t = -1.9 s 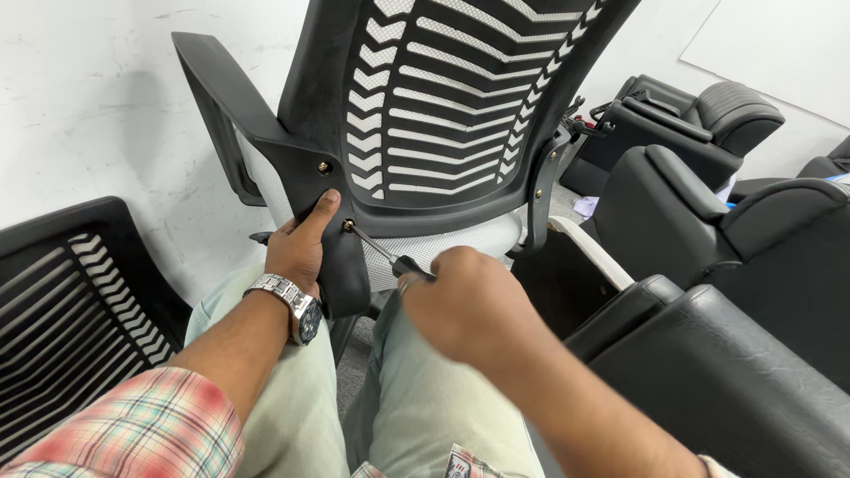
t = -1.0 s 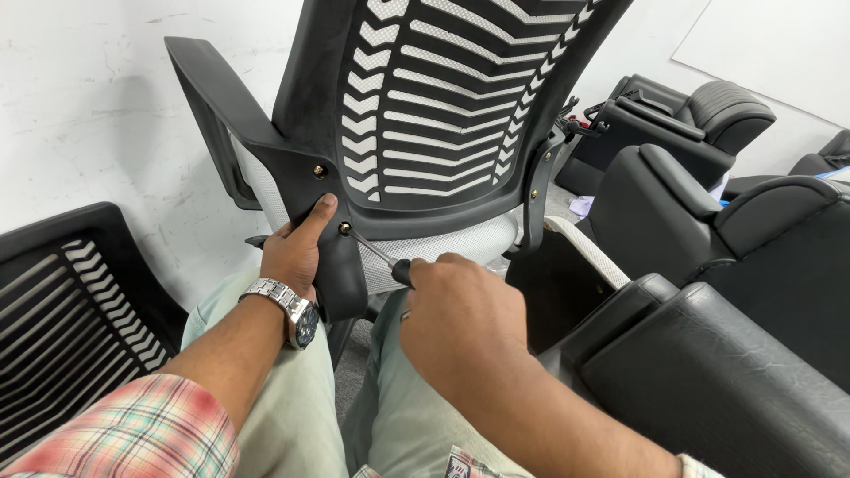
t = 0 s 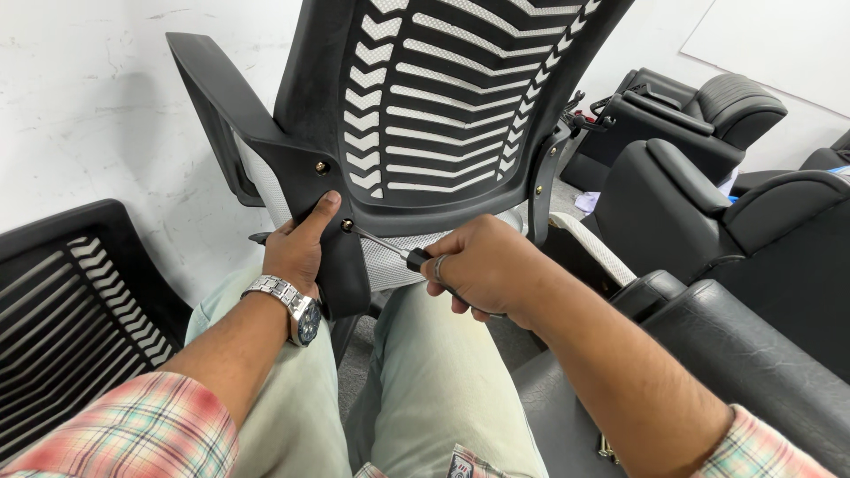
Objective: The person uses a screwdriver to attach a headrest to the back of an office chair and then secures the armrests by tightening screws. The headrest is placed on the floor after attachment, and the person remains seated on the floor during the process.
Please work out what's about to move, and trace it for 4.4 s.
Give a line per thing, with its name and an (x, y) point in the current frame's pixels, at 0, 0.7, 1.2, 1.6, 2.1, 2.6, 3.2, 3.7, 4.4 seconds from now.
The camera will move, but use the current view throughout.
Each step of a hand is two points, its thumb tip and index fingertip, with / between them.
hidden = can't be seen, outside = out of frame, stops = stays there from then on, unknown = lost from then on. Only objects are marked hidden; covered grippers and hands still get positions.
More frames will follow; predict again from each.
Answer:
black-handled screwdriver: (420, 260) (403, 265) (413, 267) (411, 268) (411, 269) (406, 263) (410, 270) (414, 264) (411, 273)
right hand: (425, 269)/(421, 274) (412, 273)/(424, 302) (419, 274)/(414, 284) (417, 272)/(413, 283) (417, 271)/(412, 291) (418, 282)/(421, 277) (417, 268)/(414, 290) (427, 279)/(431, 283) (419, 277)/(417, 304)

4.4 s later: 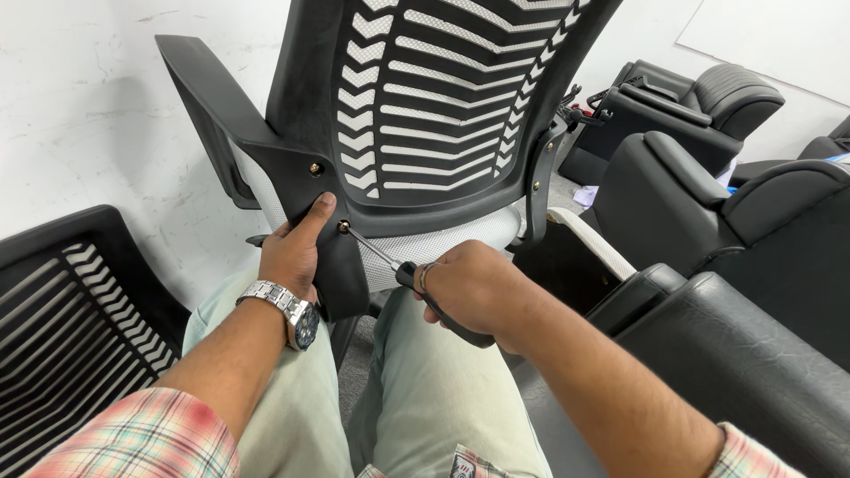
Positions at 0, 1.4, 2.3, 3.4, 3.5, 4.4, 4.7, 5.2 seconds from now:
right hand: (417, 279)/(416, 307) (437, 296)/(418, 295) (425, 288)/(414, 289) (423, 310)/(416, 278) (424, 306)/(415, 266) (432, 286)/(420, 248) (429, 277)/(429, 296) (437, 288)/(429, 262)

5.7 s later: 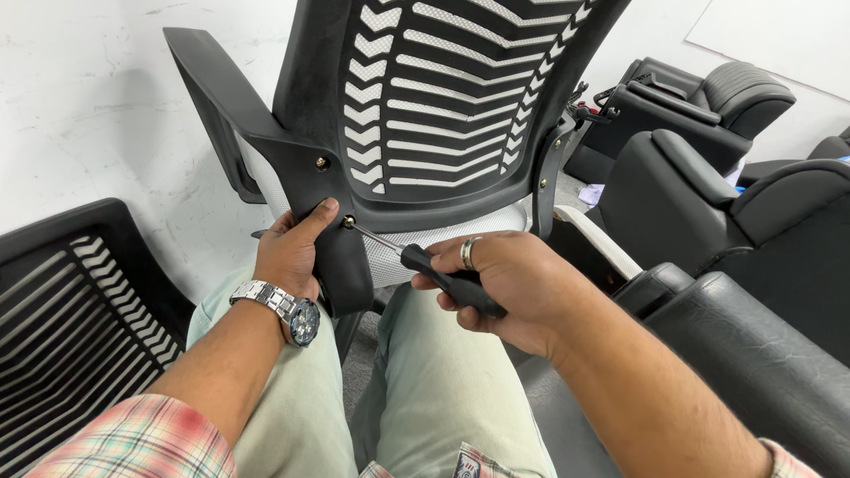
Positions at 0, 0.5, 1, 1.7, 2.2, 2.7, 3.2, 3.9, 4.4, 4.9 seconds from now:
black-handled screwdriver: (420, 260) (413, 252) (419, 258) (423, 262) (421, 261) (422, 267) (425, 267) (425, 267) (402, 294) (395, 274)
left hand: (331, 205)/(325, 204) (332, 204)/(327, 203) (333, 204)/(326, 204) (333, 205)/(328, 203) (331, 205)/(326, 204) (333, 205)/(328, 203) (332, 205)/(326, 204) (330, 205)/(325, 204) (330, 206)/(325, 206) (288, 187)/(304, 191)
right hand: (439, 259)/(421, 261) (449, 284)/(420, 252) (443, 269)/(448, 280) (442, 270)/(448, 278) (439, 281)/(428, 254) (443, 284)/(448, 289) (435, 289)/(449, 239) (435, 294)/(432, 245) (415, 270)/(440, 280) (425, 258)/(414, 291)

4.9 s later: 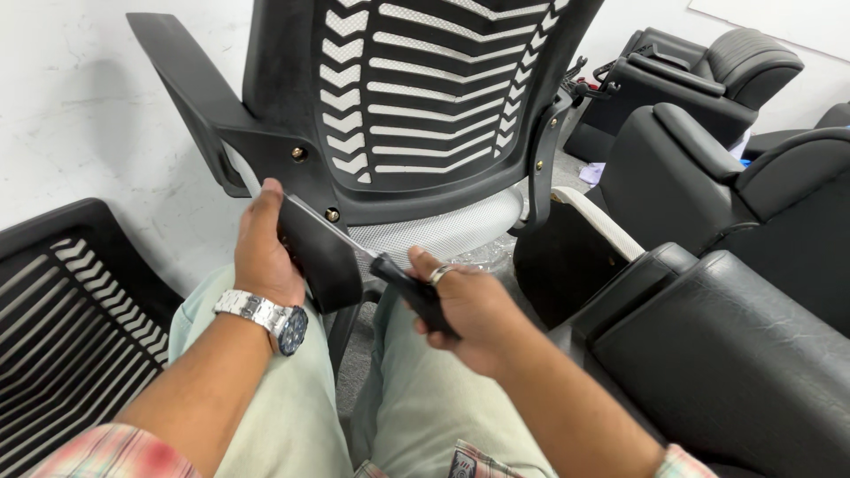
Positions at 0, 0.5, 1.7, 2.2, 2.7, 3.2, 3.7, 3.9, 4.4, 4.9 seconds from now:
black-handled screwdriver: (382, 267) (310, 238) (276, 263) stops
left hand: (267, 180)/(286, 183) (282, 212)/(312, 218) (303, 209)/(294, 232) (311, 208)/(304, 221) stops
right hand: (413, 248)/(404, 283) (347, 231)/(341, 265) (333, 206)/(353, 235) (335, 210)/(345, 234) (336, 214)/(348, 214) (337, 204)/(347, 233) (336, 215)/(348, 219) (339, 211)/(345, 215) (337, 211)/(347, 215) (339, 218)/(341, 208)

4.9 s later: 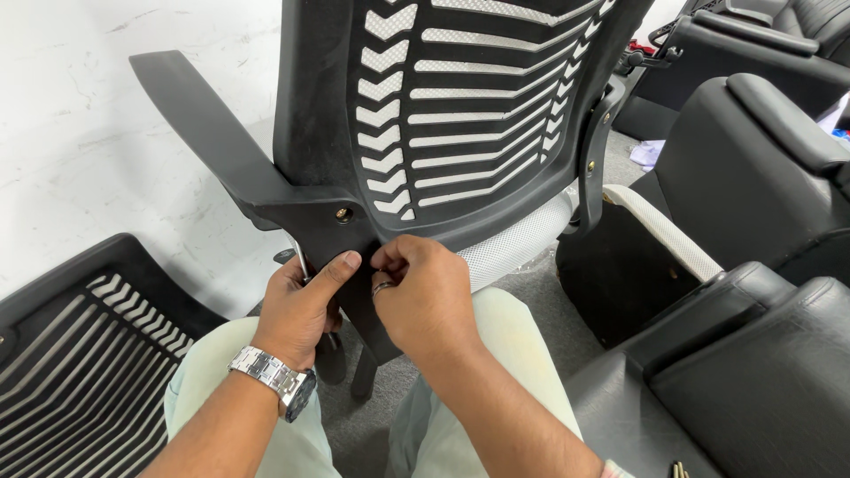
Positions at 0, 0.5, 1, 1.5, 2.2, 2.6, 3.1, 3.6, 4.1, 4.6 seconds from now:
black-handled screwdriver: (317, 316) (317, 315) (314, 315) (313, 314) (311, 315) (310, 313) (311, 314) (297, 310) (272, 291) (322, 278)
brass screw: hidden hidden hidden (378, 267) hidden hidden hidden (365, 254) (358, 244) (376, 217)
left hand: (352, 256)/(343, 270) (351, 254)/(343, 269) (349, 253)/(340, 269) (344, 251)/(333, 269) (343, 249)/(334, 268) (340, 248)/(333, 266) (344, 247)/(334, 267) (319, 233)/(317, 260) (305, 226)/(294, 255) (358, 232)/(367, 234)
right hand: (380, 275)/(382, 262) (381, 275)/(385, 267) (373, 265)/(386, 270) (373, 274)/(380, 258) (370, 274)/(371, 260) (368, 270)/(376, 269) (374, 273)/(380, 266) (378, 260)/(368, 249) (370, 249)/(361, 241) (391, 227)/(384, 210)

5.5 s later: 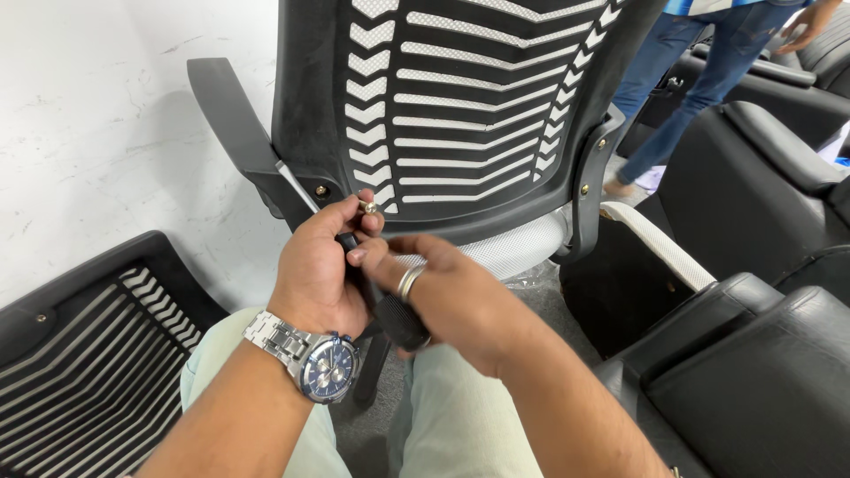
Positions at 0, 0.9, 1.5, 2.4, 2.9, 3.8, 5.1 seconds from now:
black-handled screwdriver: (351, 246) (424, 272) (407, 266) (401, 261) (398, 263) (400, 271) (408, 260)
brass screw: (369, 207) (293, 264) hidden hidden hidden hidden hidden
brass screw: (320, 190) (320, 190) (338, 195) stops
left hand: (352, 198)/(368, 198) (275, 213)/(277, 222) (314, 191)/(315, 219) (320, 196)/(340, 213) stops
right hand: (375, 251)/(376, 263) (460, 288)/(439, 284) (434, 285)/(418, 279) (408, 283)/(391, 278) (416, 272)/(402, 286) (414, 286)/(402, 294) (412, 292)/(413, 262)

